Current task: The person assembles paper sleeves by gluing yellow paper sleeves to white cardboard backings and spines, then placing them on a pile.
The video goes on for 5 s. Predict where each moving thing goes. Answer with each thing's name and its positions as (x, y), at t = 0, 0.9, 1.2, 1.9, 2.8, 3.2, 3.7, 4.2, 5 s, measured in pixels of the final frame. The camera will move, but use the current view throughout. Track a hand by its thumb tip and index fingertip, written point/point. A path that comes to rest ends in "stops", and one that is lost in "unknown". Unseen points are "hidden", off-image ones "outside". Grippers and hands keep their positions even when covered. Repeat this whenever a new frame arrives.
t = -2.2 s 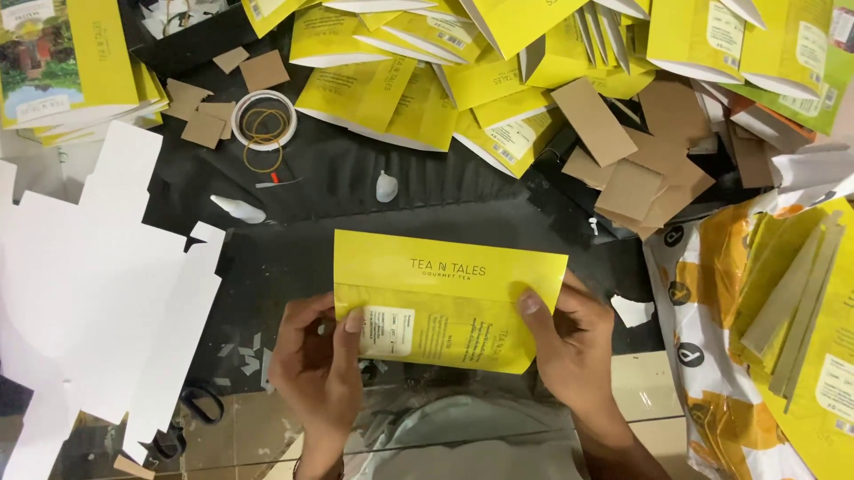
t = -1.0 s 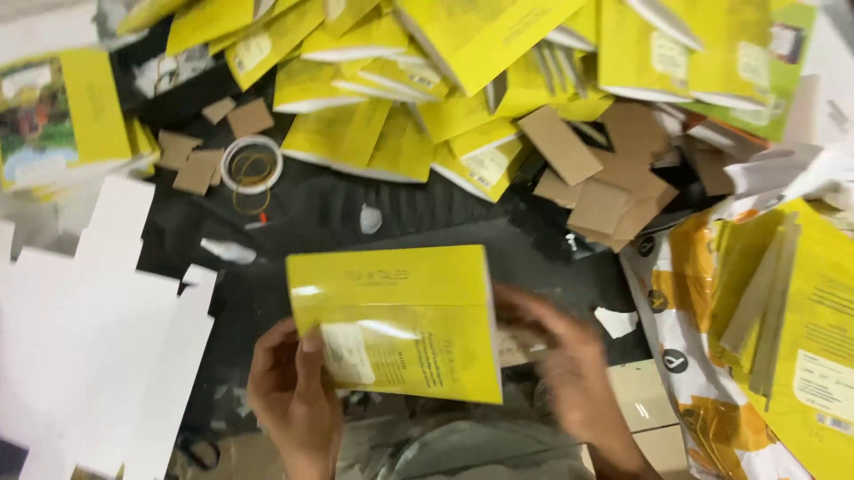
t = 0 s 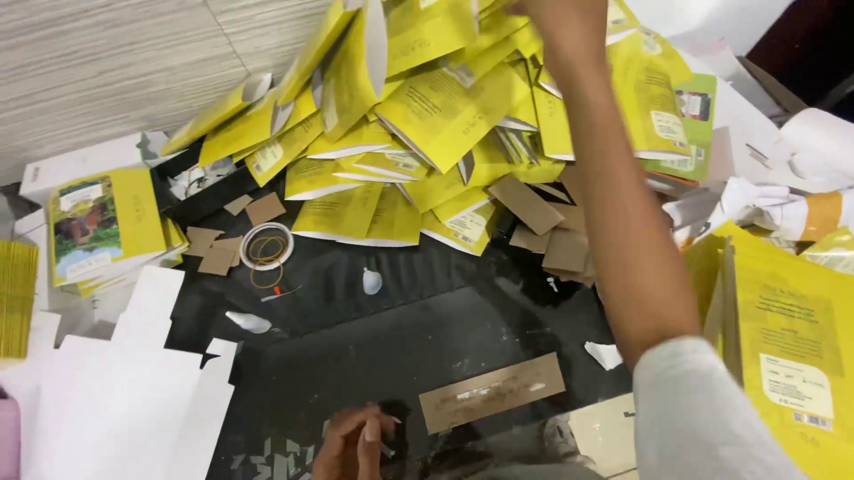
left hand: (374, 430)/(371, 403) (446, 442)/(450, 422) (447, 457)/(446, 434) (433, 439)/(445, 434) (452, 470)/(455, 443) (474, 452)/(461, 413) (403, 426)/(398, 419) (422, 421)/(382, 377) outside/(357, 441)

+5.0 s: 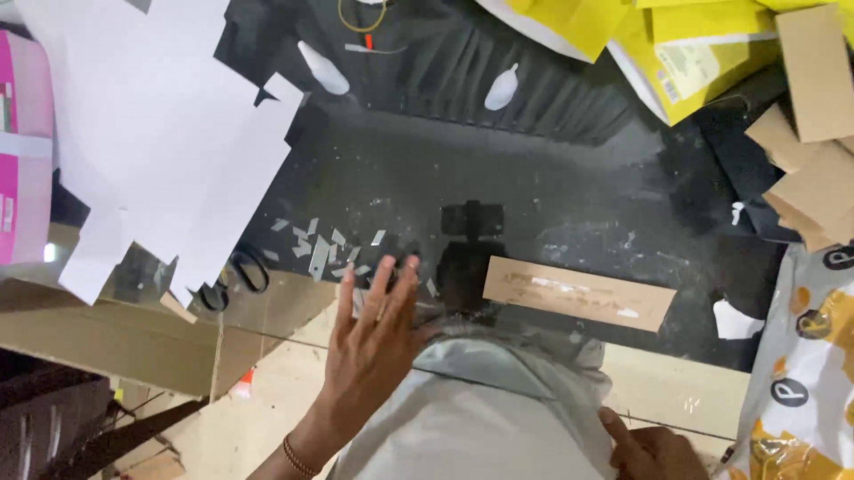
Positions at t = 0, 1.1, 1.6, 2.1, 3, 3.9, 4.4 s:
left hand: (436, 324)/(412, 267) (456, 367)/(458, 322) (458, 369)/(461, 321) (461, 370)/(466, 319) (524, 282)/(530, 255) (532, 285)/(546, 260) (529, 285)/(544, 259)
right hand: (602, 410)/(614, 475) (623, 390)/(574, 429) (610, 406)/(586, 431) (605, 410)/(584, 436) (622, 405)/(595, 433) outside outside

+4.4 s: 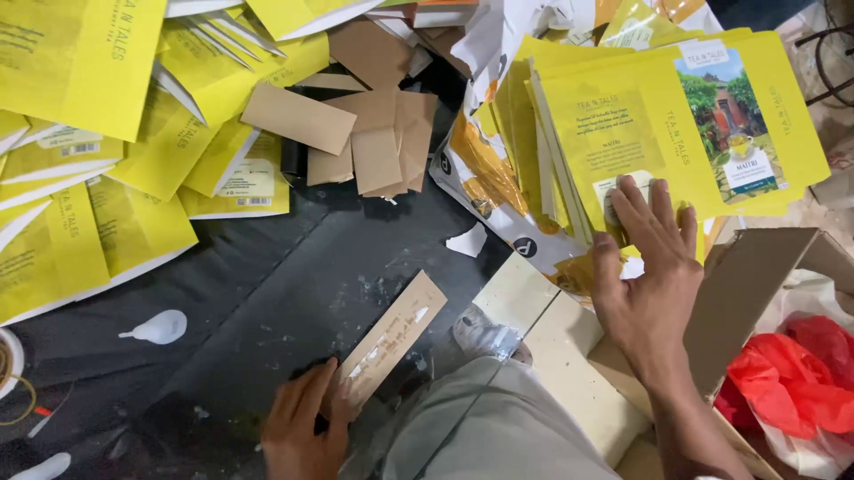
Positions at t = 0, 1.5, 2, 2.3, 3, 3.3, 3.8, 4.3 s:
brown cardboard strip with glue marks: (384, 344) (211, 472) outside (207, 463) (345, 429) (377, 394) outside (328, 362)
yellow printed sheet with white back: (681, 127) (510, 161) (373, 327) (379, 339) (420, 328) (407, 338) (276, 387) (371, 341)
left hand: (345, 387)/(332, 360) outside outside outside outside outside outside (322, 430)/(343, 439)
right hand: (607, 240)/(610, 192) (602, 202)/(612, 190) (437, 317)/(456, 325) (436, 323)/(462, 335) (429, 293)/(409, 272) (383, 341)/(344, 318) (373, 372)/(355, 343) (361, 268)/(355, 272)

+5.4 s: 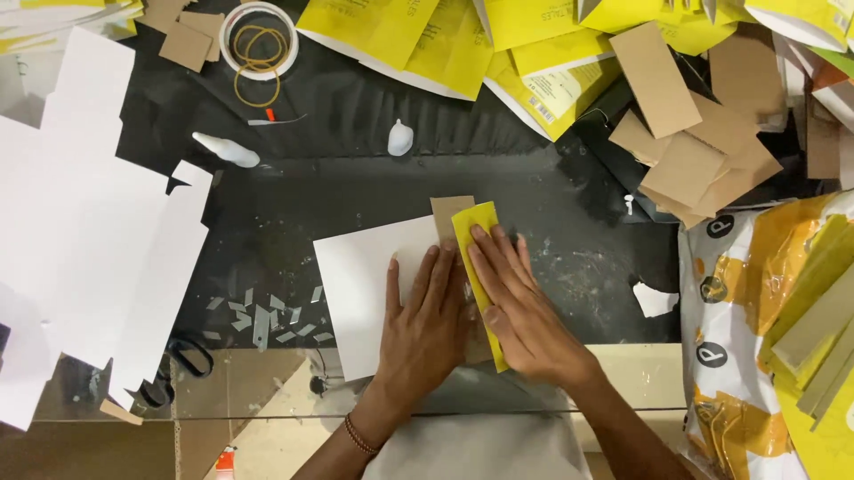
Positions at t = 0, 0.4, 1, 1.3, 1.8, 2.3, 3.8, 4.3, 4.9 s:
brown cardboard strip with glue marks: (459, 277) (470, 279) (467, 276) (467, 278) (473, 270) (481, 276) stops
yellow printed sheet with white back: (420, 291) (442, 287) (429, 287) (419, 288) (429, 273) stops
left hand: (473, 301)/(464, 256) (469, 303)/(462, 259) (471, 302)/(459, 255) (471, 304)/(461, 257) (472, 297)/(471, 248) (480, 300)/(486, 252) (479, 298)/(487, 250) (485, 292)/(499, 251) (436, 228)/(441, 206)
right hand: (483, 307)/(464, 245) (551, 254)/(529, 212) (525, 255)/(530, 192) (482, 263)/(484, 207) (499, 298)/(499, 242) (500, 296)/(498, 244) (498, 293)/(497, 244) (508, 309)/(503, 261) (505, 315)/(499, 242)

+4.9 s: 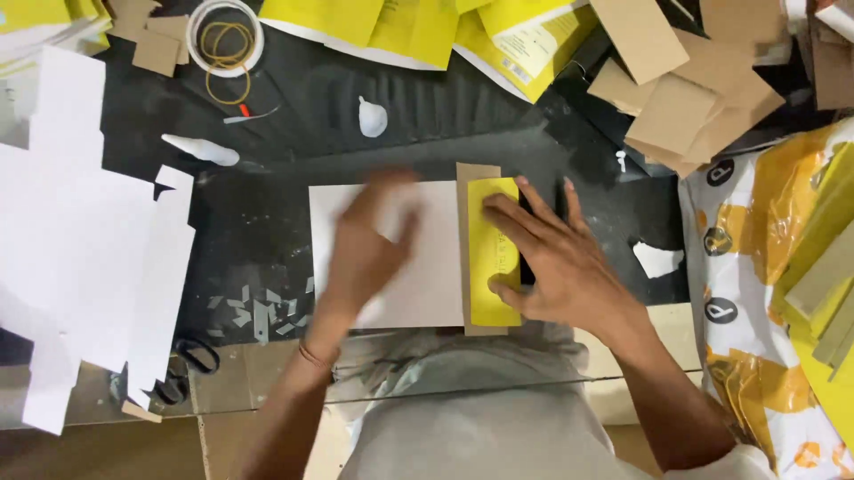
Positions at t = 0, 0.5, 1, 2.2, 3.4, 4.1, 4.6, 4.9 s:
small white glue bottle: (372, 119) (385, 162) (419, 315) (427, 268) (422, 191) (427, 248) (430, 295) (430, 316)
left hand: (414, 205)/(417, 181) (387, 177)/(391, 152) (441, 314)/(438, 302) (451, 263)/(444, 250) (448, 184)/(439, 172) (449, 242)/(446, 234) (455, 290)/(448, 282) (451, 314)/(445, 306)
right hand: (496, 287)/(483, 212) (499, 293)/(492, 234) stops

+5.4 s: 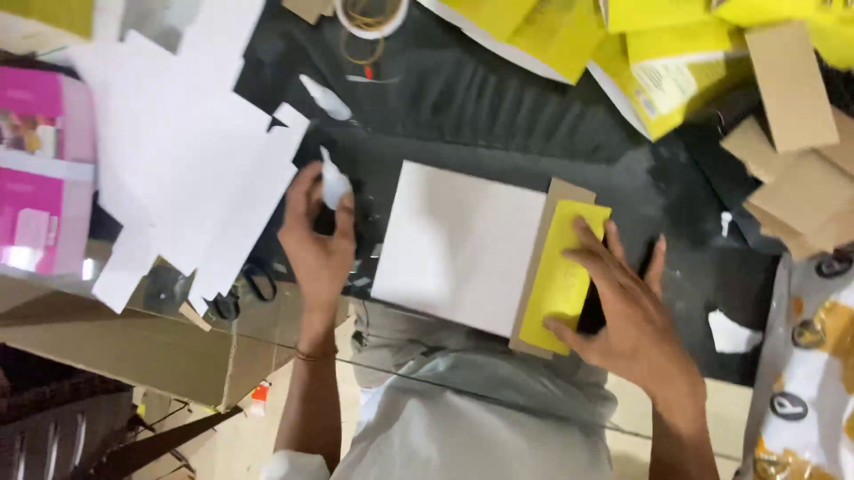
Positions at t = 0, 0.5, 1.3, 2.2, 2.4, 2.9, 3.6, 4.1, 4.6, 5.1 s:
yellow printed sheet with white back: (487, 259) (464, 295) (454, 311) (510, 307) stops
left hand: (343, 197)/(320, 166) (351, 211)/(317, 178) (377, 362)/(390, 323) (523, 314)/(533, 265) (518, 313)/(531, 269) (518, 311)/(532, 269) (519, 325)/(526, 281) (505, 369)/(523, 342) (530, 322)/(535, 281) (531, 301)/(542, 265)
right hand: (550, 323)/(564, 262) (538, 354)/(540, 290) (524, 368)/(531, 308) (525, 362)/(542, 299) stops

